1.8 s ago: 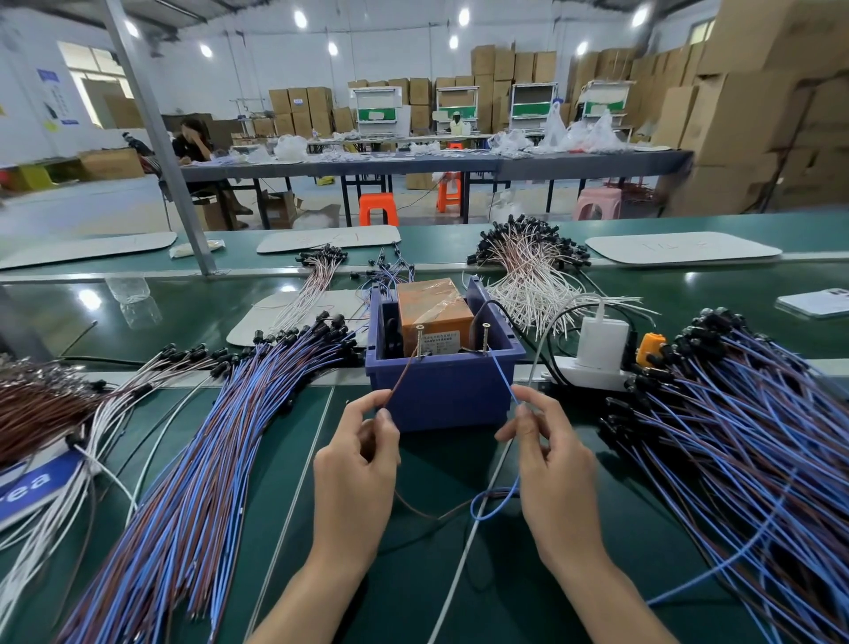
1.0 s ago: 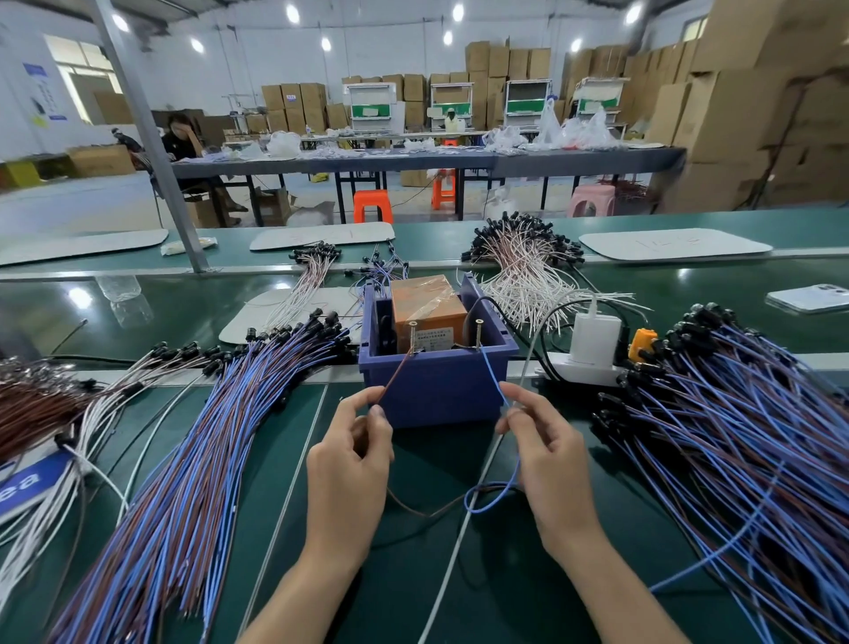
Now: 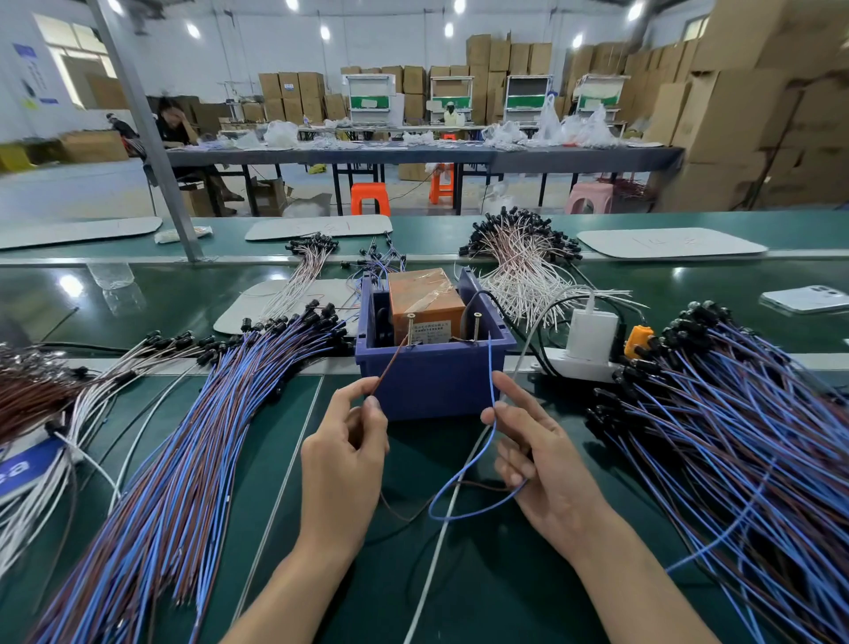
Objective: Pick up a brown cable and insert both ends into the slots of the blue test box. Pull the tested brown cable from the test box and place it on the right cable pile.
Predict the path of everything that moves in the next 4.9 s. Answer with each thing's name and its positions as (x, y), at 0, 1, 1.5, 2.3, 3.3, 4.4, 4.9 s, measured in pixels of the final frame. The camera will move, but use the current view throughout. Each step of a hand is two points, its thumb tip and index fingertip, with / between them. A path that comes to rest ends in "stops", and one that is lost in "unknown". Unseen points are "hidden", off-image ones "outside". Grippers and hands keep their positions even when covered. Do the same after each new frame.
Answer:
blue and brown cable with black connector: (454, 515) (452, 522) (451, 524) (467, 458) (473, 483) (380, 414) (299, 214)
left hand: (373, 402)/(384, 387) (375, 403)/(387, 387) (376, 404)/(388, 388) (503, 466)/(502, 439) (458, 432)/(480, 407) (359, 376)/(368, 330) (301, 193)/(290, 175)
right hand: (494, 408)/(485, 378) (492, 412)/(475, 382) (489, 416)/(471, 386) (534, 378)/(455, 381) (462, 441)/(449, 374) (377, 352)/(361, 330) (349, 407)/(331, 410)

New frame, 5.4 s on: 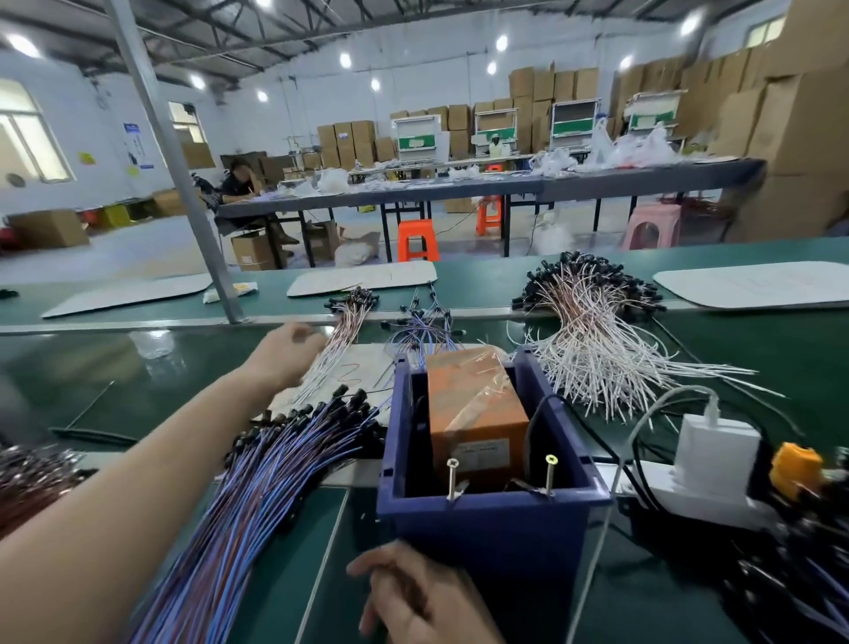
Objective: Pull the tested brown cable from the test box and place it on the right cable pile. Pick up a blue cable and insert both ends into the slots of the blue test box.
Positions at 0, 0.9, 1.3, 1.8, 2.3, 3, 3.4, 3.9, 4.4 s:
blue and brown cable with black connector: hidden hidden hidden (227, 359) outside (551, 609) outside outside outside
left hand: (321, 338)/(314, 332) (255, 448)/(249, 451) (244, 450)/(240, 469) (230, 384)/(223, 396) outside outside outside outside (394, 610)/(411, 571)
right hand: (375, 559)/(347, 549) (381, 567)/(343, 580) (381, 562)/(347, 572) (409, 532)/(353, 549) (701, 552)/(664, 577) (548, 616)/(499, 619) (548, 612)/(504, 615) outside/(500, 613) (616, 576)/(600, 554)

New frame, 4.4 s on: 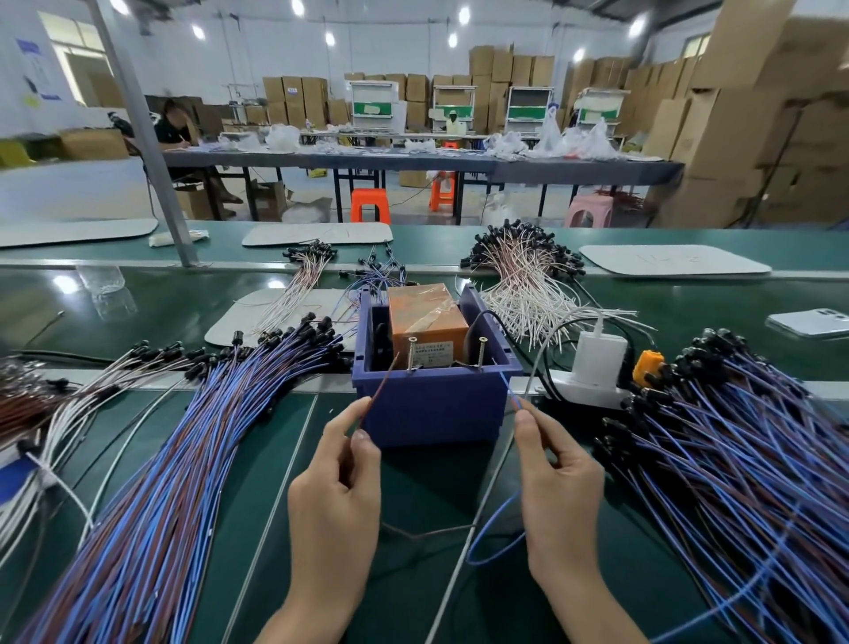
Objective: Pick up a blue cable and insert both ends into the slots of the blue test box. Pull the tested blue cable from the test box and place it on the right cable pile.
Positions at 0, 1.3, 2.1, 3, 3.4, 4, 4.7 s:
blue and brown cable with black connector: (478, 544) (468, 548) (434, 584) (405, 538) (400, 533) outside outside
left hand: (367, 438)/(383, 402) (364, 434)/(378, 420) (461, 483)/(472, 484) (417, 451)/(428, 433) (411, 441)/(425, 426) outside/(834, 179) (769, 308)/(761, 318)
right hand: (521, 413)/(512, 398) (506, 420)/(495, 402) (421, 519)/(455, 391) (437, 454)/(416, 431) (443, 453)/(423, 431) outside outside

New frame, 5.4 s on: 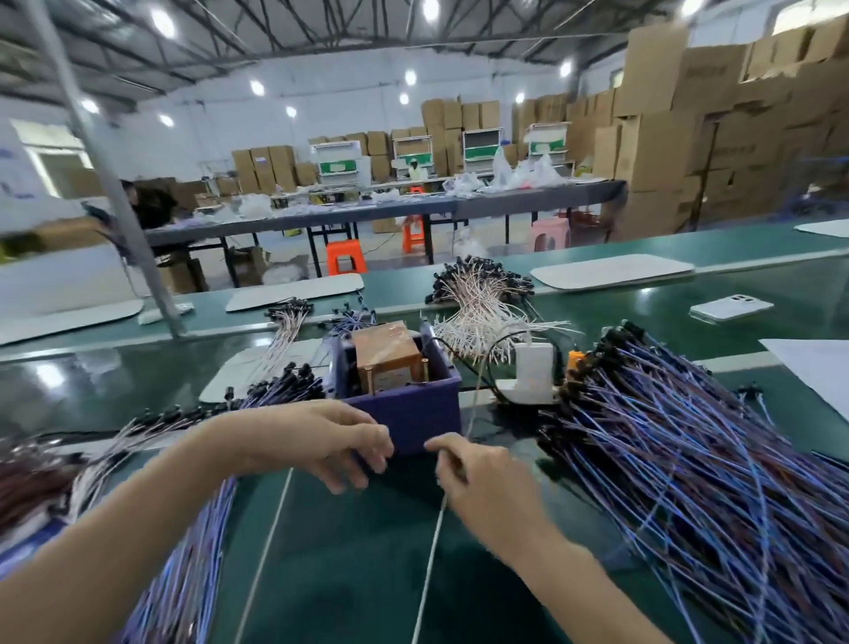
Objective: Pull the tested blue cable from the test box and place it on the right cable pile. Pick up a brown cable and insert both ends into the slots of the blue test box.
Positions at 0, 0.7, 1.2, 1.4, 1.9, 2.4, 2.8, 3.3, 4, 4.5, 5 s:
blue and brown cable with black connector: hidden hidden hidden hidden (347, 538) (438, 465) (443, 522) (471, 557) (441, 609) (432, 537) (415, 524)
left hand: (388, 429)/(391, 456) (217, 421)/(213, 439) (216, 424)/(217, 436) (207, 409)/(205, 436) (453, 448)/(449, 449) (356, 442)/(361, 435) (426, 470)/(400, 444) (443, 503)/(472, 495) (430, 471)/(438, 466) (349, 439)/(358, 430) (338, 440)/(341, 420)
right hand: (438, 451)/(424, 439) (477, 441)/(457, 437) (475, 442)/(455, 438) (474, 441)/(454, 437) (519, 406)/(473, 411) (519, 438)/(513, 413) (478, 445)/(452, 429) (452, 437)/(431, 436) (427, 458)/(417, 444) (477, 422)/(462, 410) (459, 412)/(456, 405)

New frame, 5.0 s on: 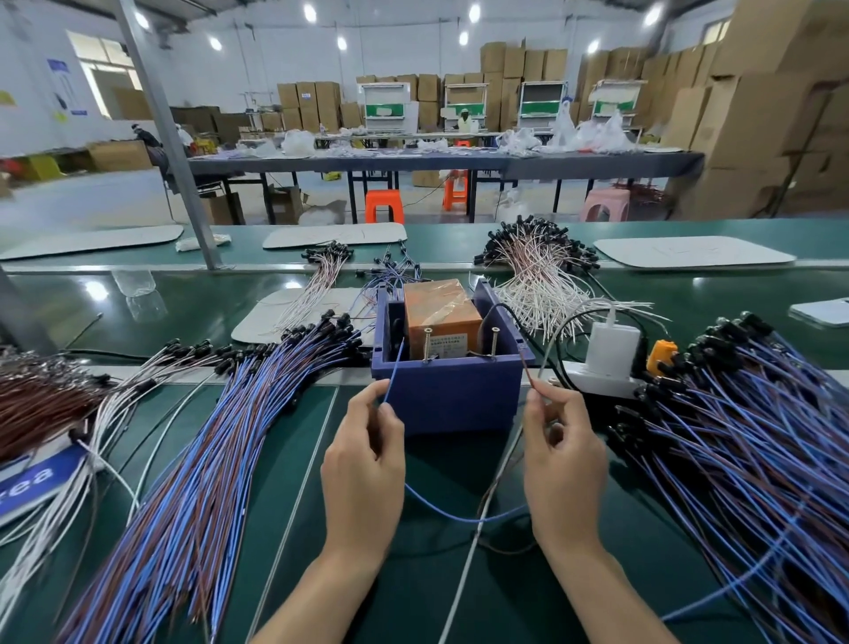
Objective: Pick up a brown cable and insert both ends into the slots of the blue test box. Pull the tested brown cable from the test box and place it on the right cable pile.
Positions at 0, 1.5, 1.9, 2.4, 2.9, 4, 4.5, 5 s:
blue and brown cable with black connector: (471, 520) (481, 531) (489, 546) (758, 419) outside hidden hidden hidden
left hand: (388, 409)/(393, 386) (380, 412)/(381, 389) (339, 425)/(312, 387) (757, 441)/(734, 445) (803, 159)/(842, 179) (379, 430)/(383, 442) (295, 336)/(297, 331) (309, 348)/(309, 350)
right hand: (538, 398)/(529, 388) (538, 406)/(526, 398) (628, 364)/(589, 345) outside/(803, 197) outside (435, 444)/(415, 428) (460, 430)/(434, 421) (469, 422)/(447, 412)

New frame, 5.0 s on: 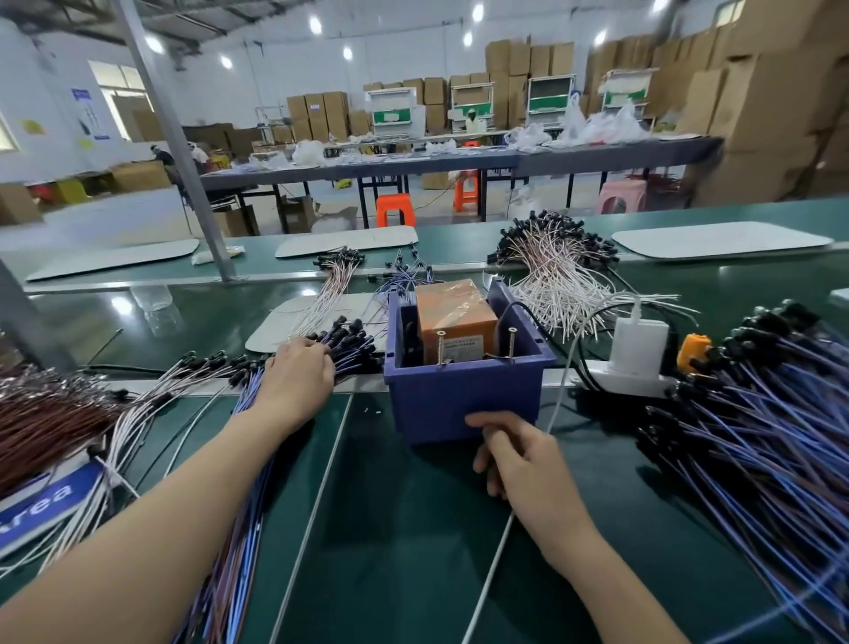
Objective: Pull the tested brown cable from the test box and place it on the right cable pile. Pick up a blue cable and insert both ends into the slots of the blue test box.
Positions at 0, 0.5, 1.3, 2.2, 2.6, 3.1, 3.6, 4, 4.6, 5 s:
blue and brown cable with black connector: hidden (432, 186) (493, 463) (505, 521) (500, 584) (499, 592) (490, 540) (490, 543) stops
left hand: (322, 356)/(322, 358) (406, 227)/(412, 185) (330, 465)/(366, 423) (516, 474)/(534, 472) (497, 489)/(519, 471) (478, 458)/(488, 449) (406, 422)/(411, 415) (404, 429)/(408, 421) stops
right hand: (489, 429)/(465, 419) (535, 386)/(492, 381) (609, 381)/(595, 381) (521, 430)/(479, 424) (511, 428)/(483, 424) (490, 439)/(468, 442) (551, 400)/(551, 383) (542, 402)/(538, 402) stops

